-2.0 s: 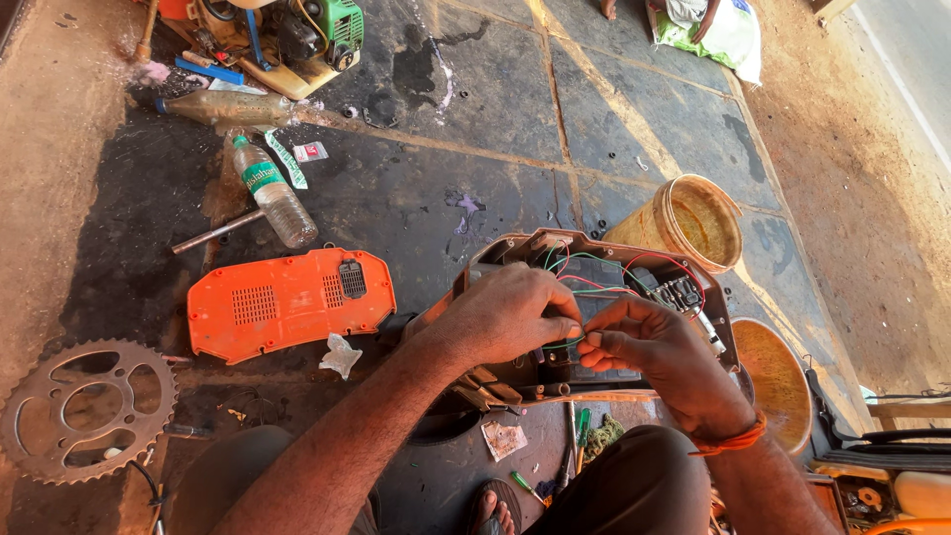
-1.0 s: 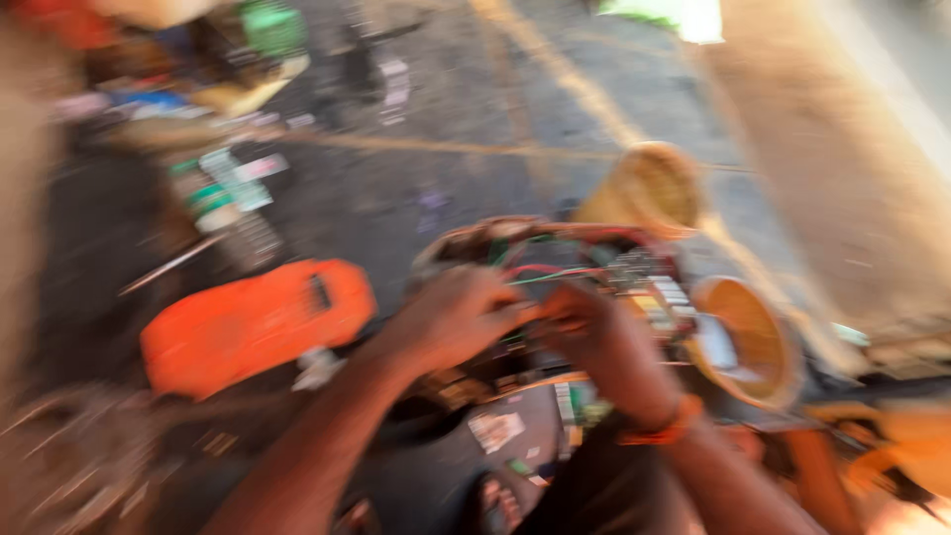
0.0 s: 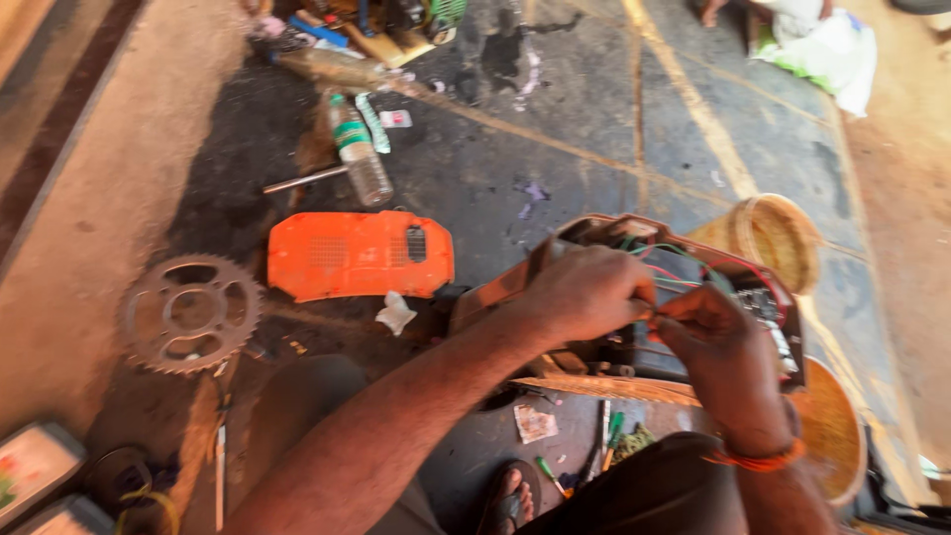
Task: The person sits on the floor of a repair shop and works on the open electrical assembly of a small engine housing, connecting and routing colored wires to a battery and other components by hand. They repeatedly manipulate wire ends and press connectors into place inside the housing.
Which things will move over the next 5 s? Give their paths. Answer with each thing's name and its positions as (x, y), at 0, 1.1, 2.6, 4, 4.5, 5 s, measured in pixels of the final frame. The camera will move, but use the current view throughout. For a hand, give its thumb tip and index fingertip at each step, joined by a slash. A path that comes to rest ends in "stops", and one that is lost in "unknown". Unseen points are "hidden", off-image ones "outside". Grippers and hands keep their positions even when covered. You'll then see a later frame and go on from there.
green wire ends: (654, 314) (631, 316) (636, 297) (653, 283) stops
left hand: (644, 313)/(645, 305) (501, 280)/(514, 279) (586, 269)/(584, 246) (651, 286)/(642, 280) (647, 281)/(641, 277) (640, 275)/(637, 277)
right hand: (661, 326)/(663, 317) (668, 308)/(668, 302) (658, 321)/(659, 312) (693, 334)/(685, 320) (641, 323)/(644, 317) (648, 316)/(649, 303)

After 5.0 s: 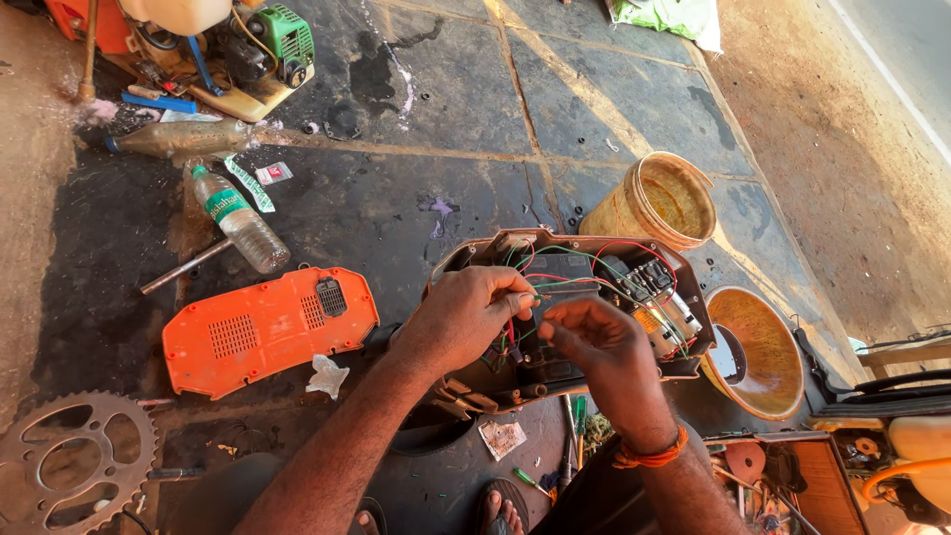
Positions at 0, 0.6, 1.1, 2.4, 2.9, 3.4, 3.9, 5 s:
green wire ends: (539, 299) (537, 302) (536, 301) (540, 301) (542, 310) (542, 312) (552, 310) (550, 316)
left hand: (527, 301)/(528, 300) (531, 307)/(527, 307) (529, 304)/(526, 311) (534, 317)/(532, 308) (534, 324)/(534, 316) stops
right hand: (548, 333)/(548, 319) (549, 317)/(544, 307) (545, 311)/(542, 296) (553, 309)/(551, 300) (564, 325)/(563, 293) (571, 335)/(553, 308) (571, 313)/(565, 313) (571, 322)/(568, 316)

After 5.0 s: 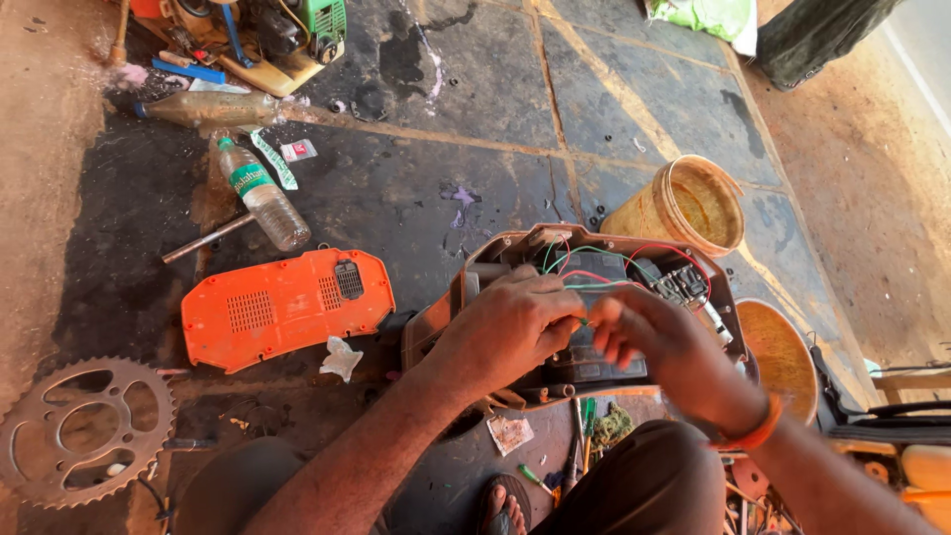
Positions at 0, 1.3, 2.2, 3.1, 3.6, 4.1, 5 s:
left hand: (573, 331)/(576, 317) (574, 334)/(576, 324) (566, 326)/(572, 313) (568, 322)/(570, 310) (567, 328)/(566, 312) (560, 324)/(560, 314) (556, 326)/(558, 311)
right hand: (606, 328)/(601, 321) (597, 330)/(586, 335) (612, 314)/(599, 327) (597, 337)/(604, 320) (594, 331)/(589, 315) (582, 332)/(578, 338) (584, 315)/(573, 329)

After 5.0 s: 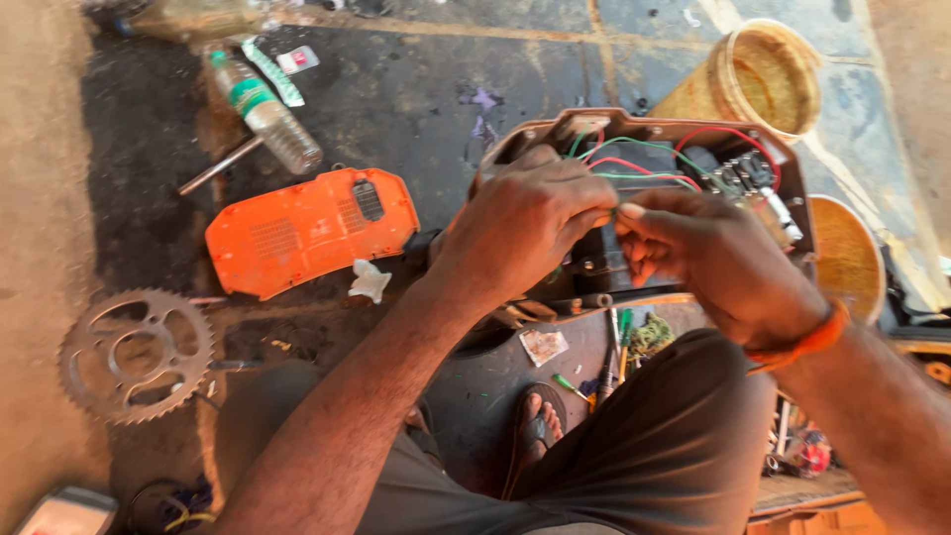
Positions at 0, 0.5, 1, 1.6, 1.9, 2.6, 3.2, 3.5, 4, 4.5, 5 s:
green wire ends: (615, 213) (602, 163) (587, 152) (599, 164) (622, 182) (615, 190) (617, 195) (616, 195) (616, 200) (624, 204) (625, 200)
small blue wire connector: hidden hidden hidden hidden (653, 184) (627, 191) (625, 196) (632, 195) stops
left hand: (599, 222)/(601, 204) (590, 172)/(585, 162) (580, 160)/(574, 153) (595, 178)/(588, 168) (615, 202)/(611, 183) (615, 208)/(610, 187) (618, 213)/(614, 193) (615, 213)/(611, 196) (615, 216)/(610, 200) (619, 218)/(617, 206) (616, 219)/(608, 206)
right hand: (632, 208)/(619, 226) (600, 265)/(595, 253) (579, 284)/(564, 259) (585, 285)/(575, 265) (672, 208)/(657, 176) (641, 210)/(639, 185) (632, 209)/(643, 204) (639, 220)/(648, 199) (637, 227)/(645, 193) (638, 191)/(640, 226) (630, 213)/(640, 200)

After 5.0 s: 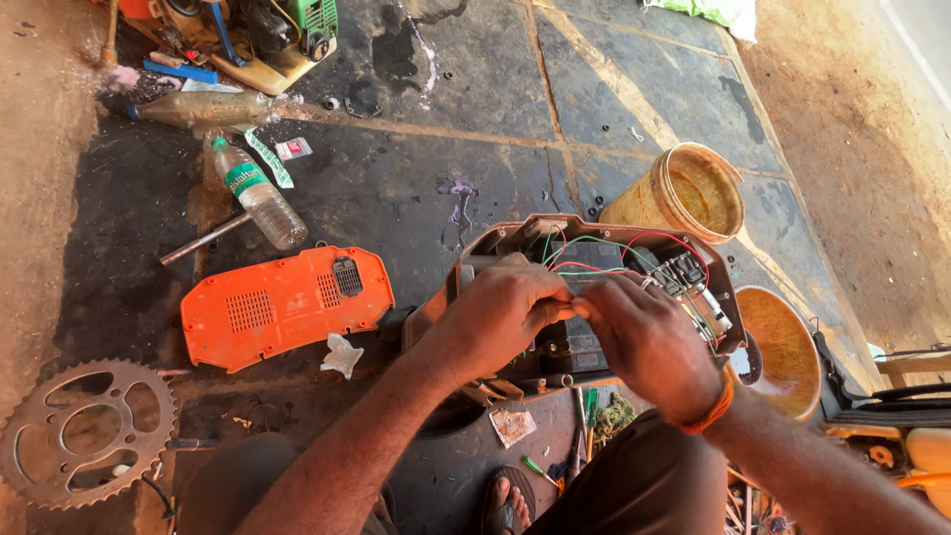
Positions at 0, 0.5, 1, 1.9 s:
green wire ends: (576, 301) (577, 298) (579, 295) (556, 322)
small blue wire connector: (582, 303) (582, 300) (581, 297) (581, 332)
left hand: (570, 315)/(563, 303) (572, 309)/(568, 298) (573, 304)/(567, 290) (531, 287)/(527, 272)
right hand: (581, 311)/(589, 300) (592, 320)/(588, 286) (594, 288)/(590, 292) (633, 358)/(619, 336)

